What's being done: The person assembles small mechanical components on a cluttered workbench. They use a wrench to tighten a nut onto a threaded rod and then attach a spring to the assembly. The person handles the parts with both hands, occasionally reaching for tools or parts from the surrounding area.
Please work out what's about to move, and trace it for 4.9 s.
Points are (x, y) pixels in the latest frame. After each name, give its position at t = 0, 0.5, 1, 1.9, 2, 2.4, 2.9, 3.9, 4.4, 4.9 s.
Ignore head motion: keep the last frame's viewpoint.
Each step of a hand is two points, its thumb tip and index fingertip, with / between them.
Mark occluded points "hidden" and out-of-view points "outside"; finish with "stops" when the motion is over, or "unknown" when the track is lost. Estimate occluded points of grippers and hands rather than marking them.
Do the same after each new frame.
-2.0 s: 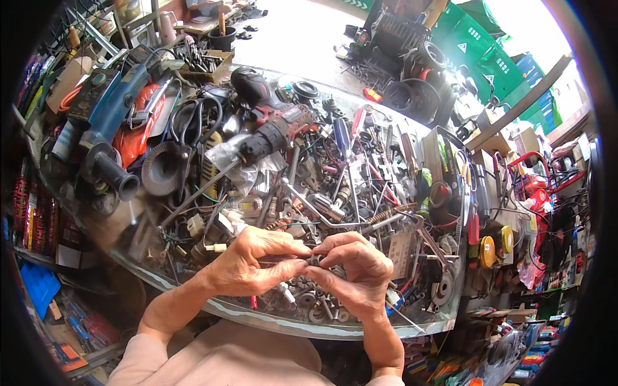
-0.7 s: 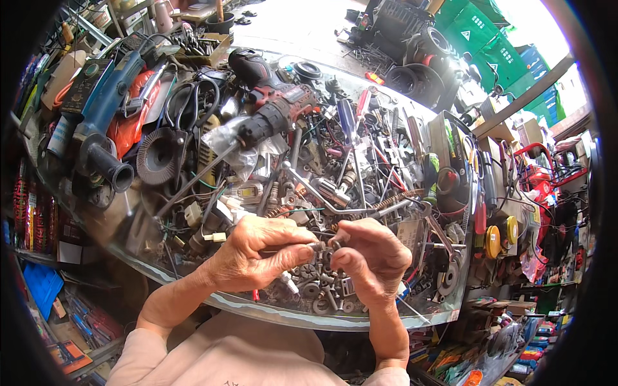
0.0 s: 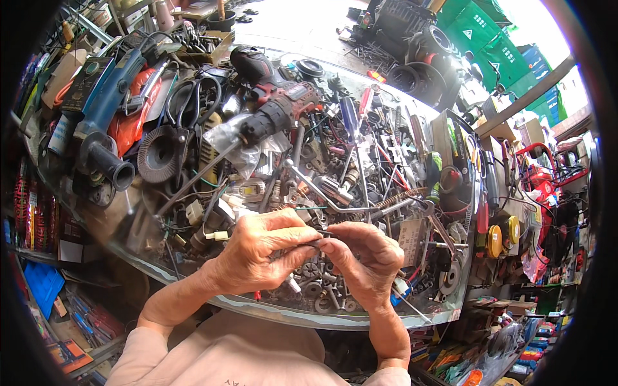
long dark steel bolt: (290, 250) (290, 246) (290, 255) (280, 251) (279, 251) (297, 232) (306, 237) (295, 205) (291, 208) (309, 222)
small dark steel nut: (322, 241) (325, 238) hidden hidden hidden hidden (333, 230) hidden hidden hidden
silver sleeve nut: hidden hidden hidden hidden hidden hidden hidden hidden (335, 246) (341, 208)
left hand: (311, 252)/(320, 235) (309, 250)/(316, 231) (312, 257)/(318, 240) (304, 251)/(310, 235) (305, 249)/(310, 236) (324, 240)/(328, 228) (321, 239)/(324, 227) (316, 208)/(320, 192) (312, 207)/(314, 199) (327, 228)/(327, 216)
right hand: (324, 243)/(330, 228) (322, 247)/(327, 228) (322, 244)/(336, 253) (315, 245)/(324, 230) (315, 240)/(325, 231) (336, 229)/(338, 224) (337, 228)/(339, 223) (304, 254)/(315, 246) (341, 245)/(340, 238) (339, 208)/(343, 228)

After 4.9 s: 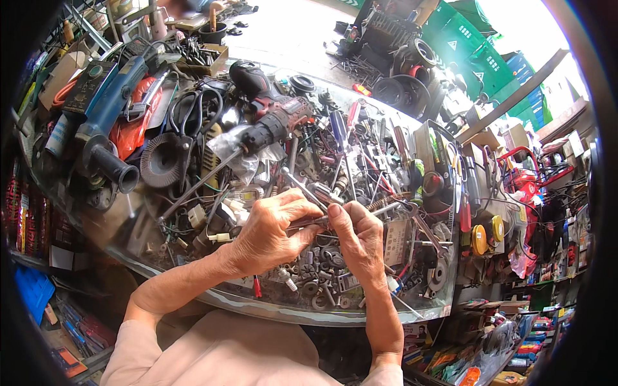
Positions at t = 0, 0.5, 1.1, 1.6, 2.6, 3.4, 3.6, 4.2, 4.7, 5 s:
long dark steel bolt: (305, 223) (303, 231) (304, 232) (314, 256) (302, 208) (316, 225) (317, 228) (306, 237) (295, 217) (299, 217)
silver sleeve nut: (333, 210) (338, 216) (343, 224) hidden hidden (353, 225) (354, 222) (338, 225) (349, 247) (348, 228)
left hand: (321, 228)/(321, 216) (321, 236)/(321, 231) (322, 236)/(320, 235) (309, 260)/(304, 254) (314, 223)/(319, 223) (315, 224)/(321, 236) (315, 227)/(321, 238) (319, 234)/(320, 233) (312, 217)/(309, 213) (312, 222)/(313, 214)
right hand: (331, 209)/(335, 228) (334, 227)/(333, 222) (339, 228)/(339, 217) (344, 220)/(356, 207) (321, 242)/(334, 216) (362, 228)/(349, 215) (364, 223)/(347, 215) (342, 230)/(338, 219) (321, 236)/(323, 226) (354, 244)/(337, 204)

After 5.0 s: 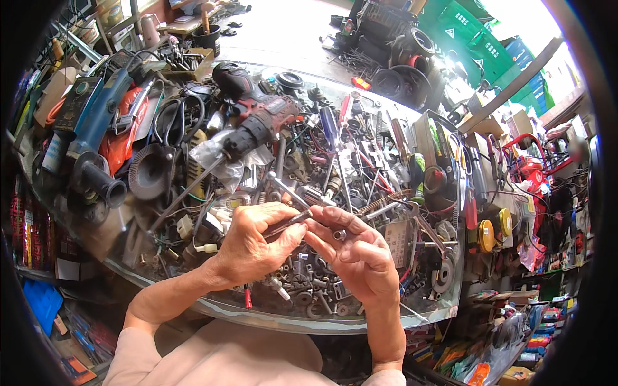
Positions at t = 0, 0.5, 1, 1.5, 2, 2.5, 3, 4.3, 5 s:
long dark steel bolt: (288, 224) (288, 226) (308, 255) (318, 281) (293, 218) (307, 243) (273, 219) (270, 235) (282, 244)
silver sleeve nut: (340, 234) (342, 253) (343, 270) (345, 263) (347, 255) hidden hidden hidden hidden
short steel nut: hidden hidden hidden hidden (315, 231) (327, 241) (365, 217) hidden hidden
left hand: (301, 229)/(303, 220) (304, 231)/(305, 222) (316, 262)/(319, 244) (314, 287)/(324, 269) (306, 226)/(317, 234) (312, 248)/(319, 247) (293, 219)/(291, 211) (281, 233)/(282, 221) (289, 245)/(287, 231)
right hand: (347, 251)/(328, 209) (343, 224)/(332, 215) (356, 216)/(313, 227) (342, 236)/(296, 234) (322, 248)/(328, 223) (326, 251)/(330, 228) (363, 219)/(363, 209) (382, 245)/(387, 230) (336, 239)/(344, 236)

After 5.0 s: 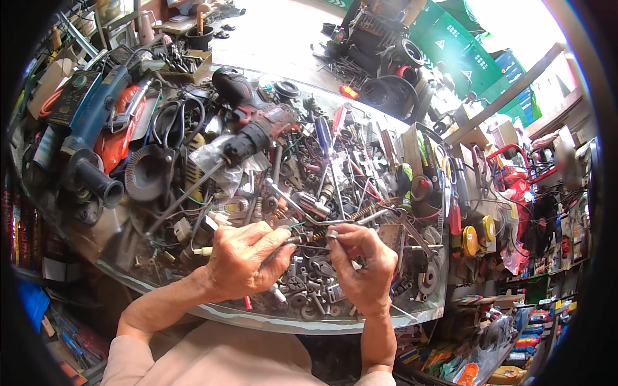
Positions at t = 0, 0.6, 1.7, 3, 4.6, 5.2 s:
long dark steel bolt: (280, 248) (287, 244) (284, 254) (288, 257) (273, 239) (259, 220)
silver hex nut: (332, 234) (301, 239) (306, 249) (312, 252) (377, 224) hidden
left hand: (286, 249)/(286, 236) (288, 249)/(297, 226) (289, 261)/(297, 242) (296, 265)/(296, 251) (272, 241)/(285, 225) (265, 231)/(282, 207)
right hand: (331, 244)/(339, 240) (307, 254)/(310, 235) (302, 260)/(307, 240) (307, 255)/(317, 249) (386, 225)/(377, 218) (279, 297)/(288, 288)

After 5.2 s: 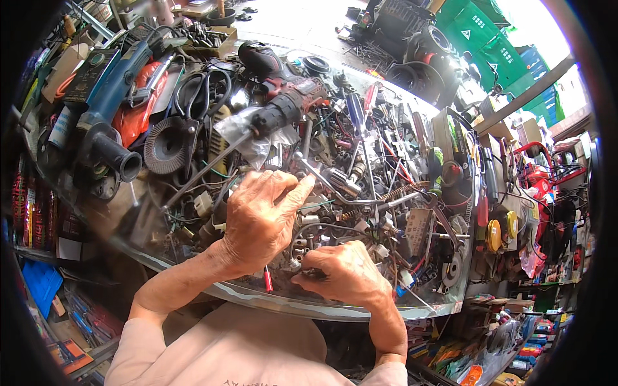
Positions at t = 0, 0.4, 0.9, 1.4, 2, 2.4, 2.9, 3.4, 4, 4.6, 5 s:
long dark steel bolt: (286, 194) hidden hidden hidden hidden hidden (347, 183) (322, 166) (324, 159) (337, 170) (346, 178)
L-shaped steel socket wrench: (330, 189) (330, 189) (330, 189) (330, 189) (330, 189) (348, 191) (396, 221) (391, 217) (410, 187) (417, 192) (422, 196)
blue-handled screwdriver: (358, 125) (358, 125) (358, 125) (358, 125) (358, 125) (379, 130) (419, 155) stops
left hand: (291, 206)/(311, 181) (291, 202)/(308, 177) (308, 213)/(318, 186) (288, 204)/(294, 173) (274, 190)/(288, 175) (283, 177)/(299, 159) (349, 191)/(352, 174) (326, 173)/(322, 156) (316, 173)/(325, 150) (343, 195)/(349, 184) (360, 185)/(349, 181)
right hand: (301, 277)/(312, 268) (327, 237)/(339, 233) (302, 266)/(313, 259) (303, 248)/(322, 248) (363, 187)/(371, 193) (381, 188)/(386, 190) (423, 203)/(426, 204) (381, 241)/(392, 224) (409, 202)/(416, 207) (407, 198)/(418, 195) (398, 220)/(392, 203)

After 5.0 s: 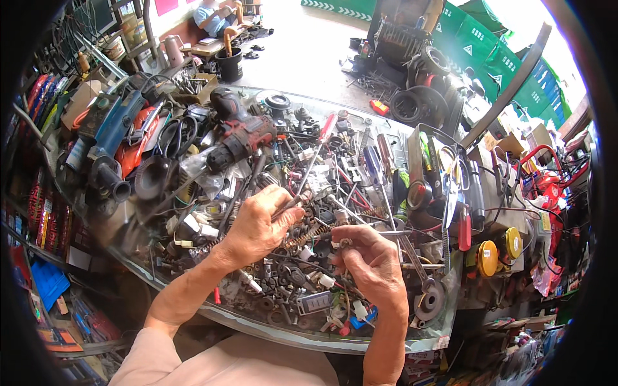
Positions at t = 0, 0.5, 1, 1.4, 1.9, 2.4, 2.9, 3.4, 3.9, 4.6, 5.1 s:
long dark steel bolt: (288, 207) (292, 212) (301, 225) (301, 223) (301, 236) (299, 235) (290, 220) (287, 216) (301, 231) (291, 215) (292, 223)
silver flange nut: (345, 242) (336, 243) (331, 239) (326, 236) (330, 237) (326, 239) hidden hidden hidden hidden hidden
left hand: (301, 213)/(293, 210) (307, 229)/(306, 223) (315, 241)/(319, 234) (316, 241)/(322, 223) (317, 249)/(323, 233) (317, 249)/(318, 235) (303, 229)/(297, 222) (296, 229)/(291, 211) (316, 240)/(312, 249) (311, 234)/(314, 221) (314, 243)/(318, 232)
right hand: (343, 247)/(338, 230) (347, 233)/(345, 221) (322, 242)/(326, 231) (336, 239)/(334, 228) (334, 245)/(334, 228) (329, 246)/(330, 233) (315, 273)/(317, 267) (312, 283)/(314, 273) (321, 260)/(322, 254) (343, 237)/(340, 226) (352, 232)/(346, 219)

